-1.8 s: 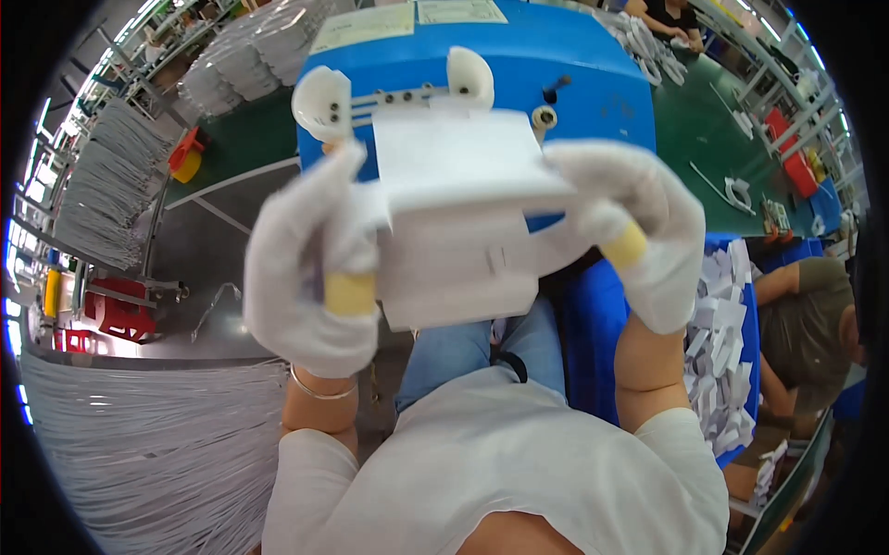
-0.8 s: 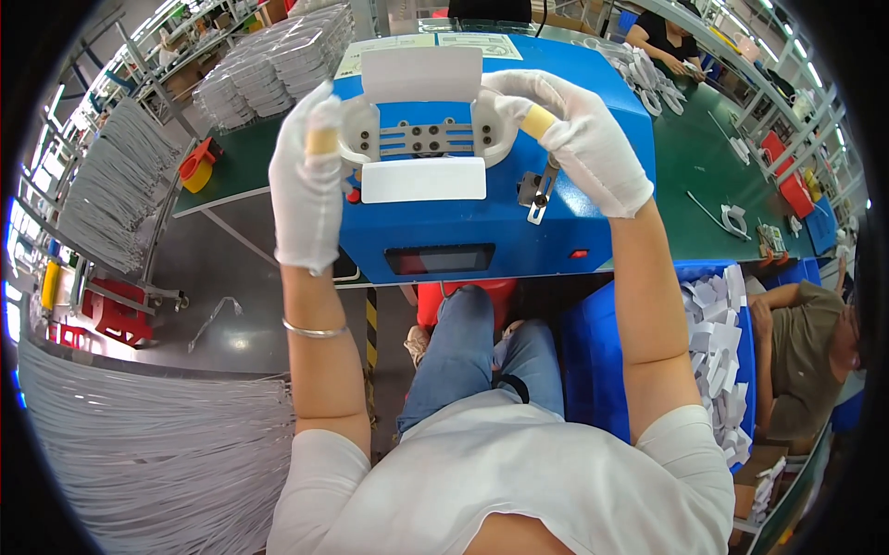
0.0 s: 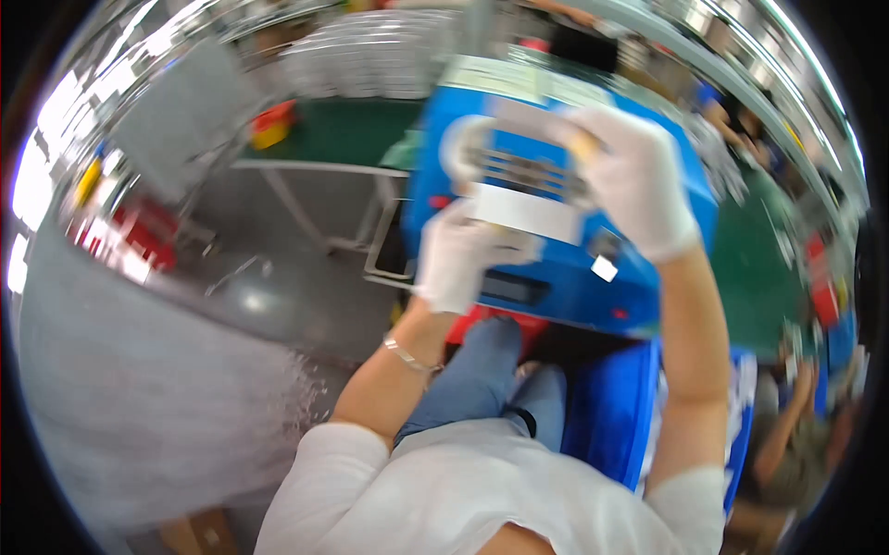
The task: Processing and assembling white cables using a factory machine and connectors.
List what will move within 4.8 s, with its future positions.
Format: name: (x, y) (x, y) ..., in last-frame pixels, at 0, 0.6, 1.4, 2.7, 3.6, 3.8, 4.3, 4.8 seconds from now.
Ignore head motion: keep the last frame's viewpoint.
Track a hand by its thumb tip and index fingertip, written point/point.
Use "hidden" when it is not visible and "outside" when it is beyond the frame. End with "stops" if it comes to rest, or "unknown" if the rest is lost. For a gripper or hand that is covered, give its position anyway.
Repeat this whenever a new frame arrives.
long white cable: hidden (109, 256) (486, 330) (625, 365) (653, 340) (669, 332) (712, 261) (667, 236)
left hand: (510, 217)/(518, 210) (119, 250)/(116, 254) (531, 414)/(544, 399) (448, 163)/(454, 169) (411, 240)/(398, 205) (443, 305)/(447, 266) (527, 405)/(539, 390) (525, 425)/(541, 415)
right hand: (581, 139)/(569, 121) (671, 226)/(659, 191) (502, 348)/(478, 349) (678, 333)/(676, 339) (730, 242)/(725, 244) (738, 261)/(732, 265) (735, 286)/(731, 288) (724, 272)/(717, 284)

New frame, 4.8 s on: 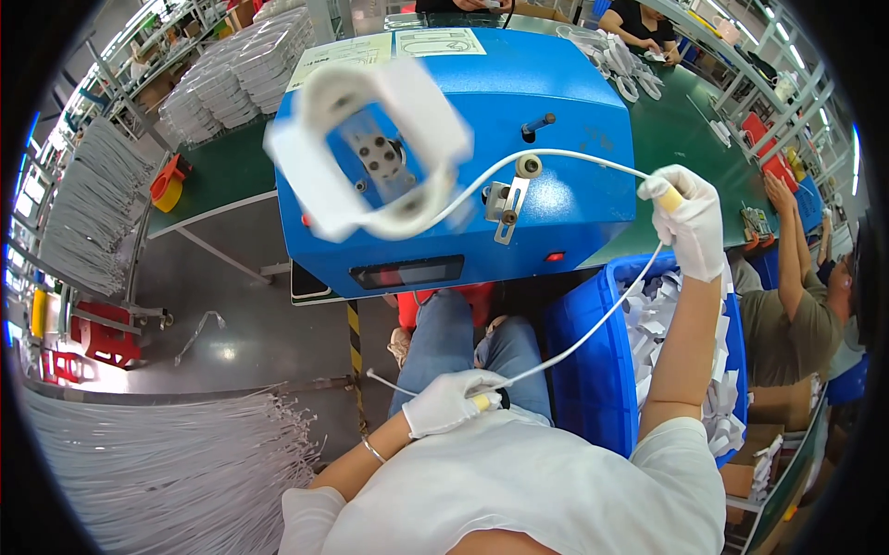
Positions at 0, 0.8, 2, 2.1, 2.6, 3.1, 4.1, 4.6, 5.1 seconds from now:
white cardboard cable sleeve: (369, 147) (369, 147) (376, 154) (378, 153) (377, 160) (373, 162) (380, 152) (392, 49) (680, 203)
long white cable: (569, 155) (452, 170) (396, 115) (394, 115) (367, 111) (358, 119) (380, 152) (518, 72) (676, 215)
left hand: (492, 399)/(505, 382) (445, 370)/(472, 328) (331, 118)/(334, 105) (329, 117)/(335, 104) (343, 118)/(346, 96) (338, 116)/(335, 106) (345, 213)/(356, 183) (355, 371)/(309, 125) (397, 320)/(383, 250)
right hand: (651, 175)/(647, 190) (568, 141)/(573, 144) (406, 91)/(403, 93) (394, 67)/(393, 89) (393, 98)/(375, 89) (383, 92)/(385, 83) (387, 132)/(379, 105) (525, 44)/(517, 41) (681, 249)/(681, 247)

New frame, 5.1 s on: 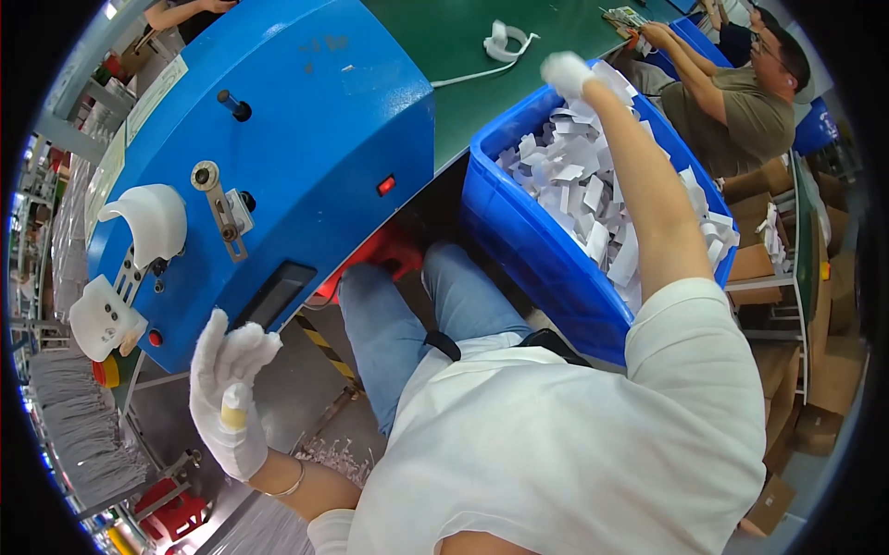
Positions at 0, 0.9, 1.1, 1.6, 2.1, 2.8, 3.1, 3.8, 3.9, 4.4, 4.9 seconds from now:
white cardboard cable sleeve: hidden (250, 238) (197, 247) (119, 266) (129, 250) (125, 252) (110, 282) stops
long white cable: hidden hidden hidden hidden hidden hidden outside (305, 284) (342, 199) (373, 103) (489, 242)
left hand: (232, 400)/(210, 327) (181, 311)/(127, 281) (149, 318)/(107, 284) (77, 337)/(63, 316) (70, 317)/(92, 293) (140, 446)/(128, 445) outside (426, 342)/(416, 304) (393, 371)/(354, 318) (198, 534)/(223, 527) (130, 418)/(137, 401)
right hand: (544, 79)/(543, 78) (260, 122)/(217, 102) (140, 119)/(129, 107) (108, 198)/(111, 167) (110, 214)/(117, 198) (110, 170)/(79, 157) (109, 213)/(74, 209) (199, 486)/(205, 452) (238, 334)/(258, 325) (500, 13)/outside (448, 118)/(465, 133)

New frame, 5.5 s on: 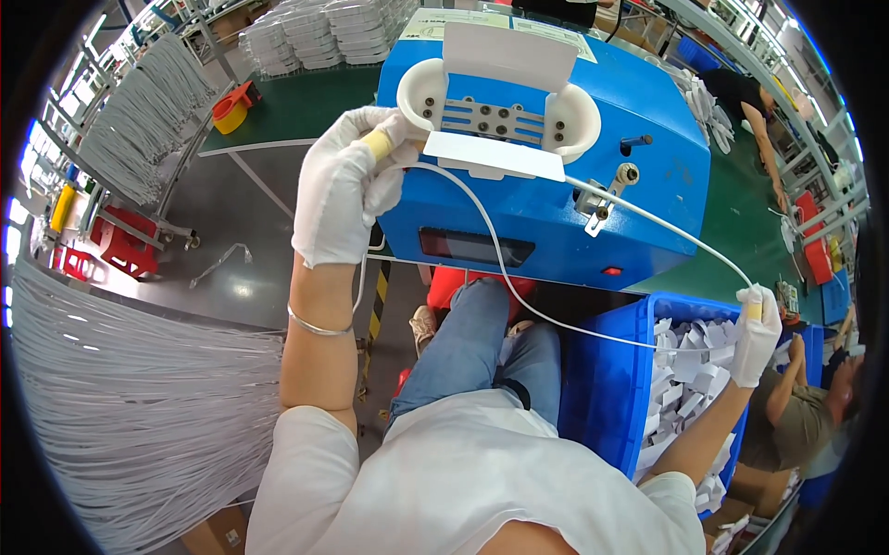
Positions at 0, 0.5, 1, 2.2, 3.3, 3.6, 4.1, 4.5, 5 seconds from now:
long white cable: (667, 347) (699, 313) (700, 299) (686, 207) (500, 111) (495, 106) (518, 91) (494, 80) (491, 85)
left hand: (396, 117)/(402, 127) (411, 130)/(405, 125) (357, 202)/(358, 173) (504, 383)/(513, 370) (473, 25)/(500, 27) (407, 61)/(425, 51) (468, 63)/(473, 52) (459, 78)/(473, 46) (468, 71)/(472, 53)
right hand: (756, 289)/(744, 296) (776, 205)/(773, 196) (766, 198)/(753, 206) (737, 228)/(728, 248) outside (560, 89)/(539, 68) (525, 43)/(513, 44) (530, 73)/(515, 60) (526, 65)/(526, 58)

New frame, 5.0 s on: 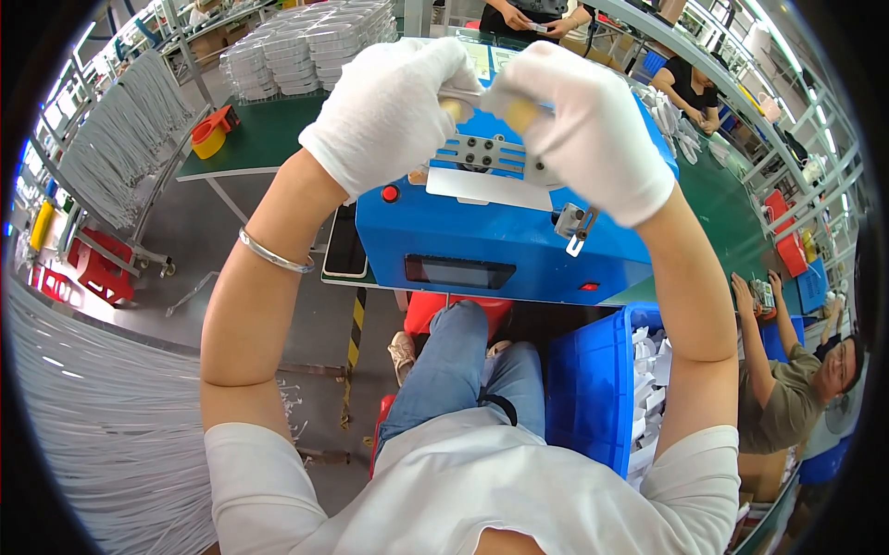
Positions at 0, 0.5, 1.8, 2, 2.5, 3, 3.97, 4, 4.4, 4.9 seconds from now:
white cardboard cable sleeve: (489, 147) (483, 143) (694, 282) stops
long white cable: (479, 118) (487, 137) (691, 292) stops
white cardboard cable sleeve: hidden hidden hidden (665, 341) (629, 273) (501, 130) (493, 136) stops
long white cable: hidden hidden hidden hidden hidden hidden (60, 319) (61, 321) (406, 271) (709, 305)
left hand: (455, 103)/(460, 86) (389, 150)/(398, 108) (466, 303)/(438, 236) (499, 311)/(499, 290) (552, 259)/(568, 223) (430, 90)/(424, 82) (60, 315)/(54, 332) (62, 315)/(58, 329) (448, 378)/(469, 362) (107, 326)/(135, 346)
right hand: (511, 98)/(512, 92) (515, 96)/(489, 90) (651, 357)/(650, 348) (677, 333)/(675, 331) (643, 276)/(622, 255) (581, 132)/(568, 116) (587, 124)/(574, 85) (586, 124)/(574, 84) (375, 269)/(326, 185) (719, 272)/(690, 250)

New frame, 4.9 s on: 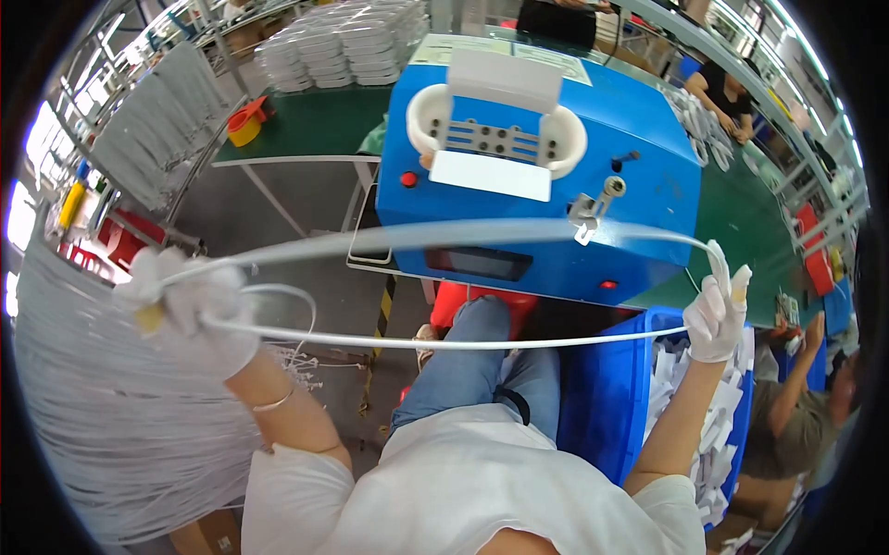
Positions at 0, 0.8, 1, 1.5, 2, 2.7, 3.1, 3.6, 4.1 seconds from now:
long white cable: (702, 284) (613, 331) (616, 311) (639, 326) (640, 305) (715, 245) (680, 234) (646, 215) (552, 178)
left hand: (137, 282)/(161, 301) (394, 142)/(403, 151) (410, 137)/(412, 147) (385, 159)/(394, 150) (391, 246)/(403, 223) (524, 384)/(538, 367) (525, 398)/(536, 383) (516, 415)/(531, 397) (428, 365)/(436, 326)
right hand: (733, 269)/(702, 245) (685, 266)/(679, 277) (688, 258)/(684, 270) (708, 173)/(705, 184) (703, 170)/(697, 185) (725, 250)/(720, 269) (718, 268)/(709, 293) (683, 259)/(673, 294) (664, 190)/(661, 197)

